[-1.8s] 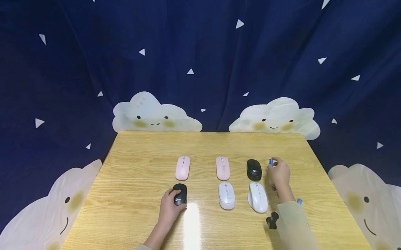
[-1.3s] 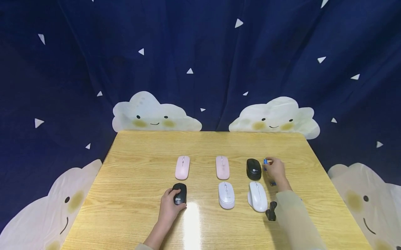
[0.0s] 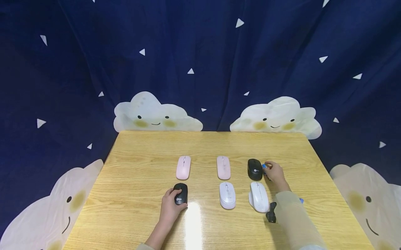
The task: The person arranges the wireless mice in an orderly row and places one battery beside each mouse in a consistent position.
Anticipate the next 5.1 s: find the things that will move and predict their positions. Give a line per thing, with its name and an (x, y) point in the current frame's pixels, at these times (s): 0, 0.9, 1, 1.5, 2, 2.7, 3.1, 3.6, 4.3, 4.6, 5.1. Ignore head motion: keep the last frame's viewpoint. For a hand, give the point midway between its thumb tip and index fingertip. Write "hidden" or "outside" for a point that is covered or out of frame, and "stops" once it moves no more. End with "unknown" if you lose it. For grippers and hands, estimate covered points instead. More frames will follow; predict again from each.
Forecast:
black and blue battery: (273, 184) (273, 184) (273, 184) (273, 184) (273, 181) (271, 159) (251, 152) (235, 161) (233, 164) stops
right hand: (267, 166) (276, 170) (277, 171) (279, 176) (278, 179) (274, 155) (252, 149) (236, 158) (234, 164) stops

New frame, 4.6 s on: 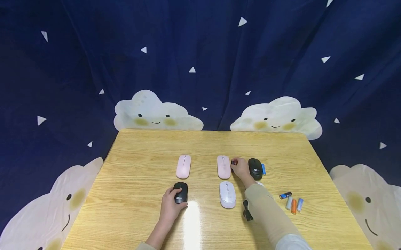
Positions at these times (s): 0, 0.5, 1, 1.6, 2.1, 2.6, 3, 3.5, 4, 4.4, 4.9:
black and blue battery: (286, 195) (286, 195) (286, 195) (286, 195) (286, 195) (282, 197) (281, 191) (280, 183) (278, 176) (256, 163) (225, 155)
right hand: (234, 163) (233, 162) (241, 155) (286, 164) (295, 184) (291, 189) (287, 189) (284, 188) (279, 176) (258, 158) (226, 150)

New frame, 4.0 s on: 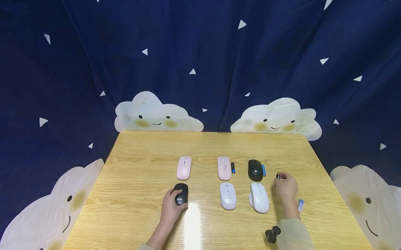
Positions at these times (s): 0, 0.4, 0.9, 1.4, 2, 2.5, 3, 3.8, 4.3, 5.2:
black and blue battery: (278, 177) (256, 164) (225, 155) (206, 159) (197, 168) stops
right hand: (279, 177) (258, 159) (227, 151) (207, 155) (198, 165) (197, 165) (196, 166) (197, 165) (207, 160) (282, 180)

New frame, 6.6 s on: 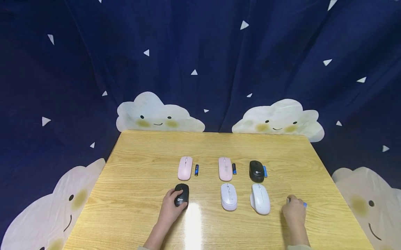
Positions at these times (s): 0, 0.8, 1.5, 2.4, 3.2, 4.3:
gray battery: (288, 201) (277, 188) (271, 197) (271, 198) stops
right hand: (290, 201) (278, 188) (272, 197) (272, 197) (291, 188) (296, 205)

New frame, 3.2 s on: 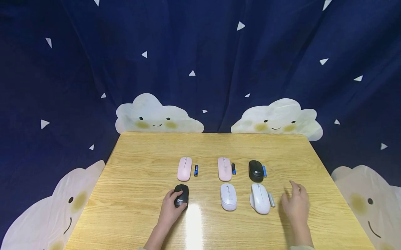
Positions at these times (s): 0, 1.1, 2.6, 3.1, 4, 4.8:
orange battery: hidden (293, 203) (270, 179) (248, 180) (238, 191) (238, 192)
right hand: (290, 188) (295, 204) (271, 176) (249, 179) (240, 191) (240, 191)

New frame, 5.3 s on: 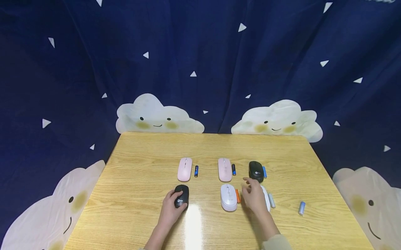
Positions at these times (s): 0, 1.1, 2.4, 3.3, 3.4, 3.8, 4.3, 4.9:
light blue battery: (302, 208) (302, 208) (290, 192) (220, 179) (215, 181) (203, 186) (196, 193) (195, 195)
right hand: (245, 182) (303, 199) (289, 190) (220, 177) (215, 179) (204, 185) (196, 192) (195, 194)

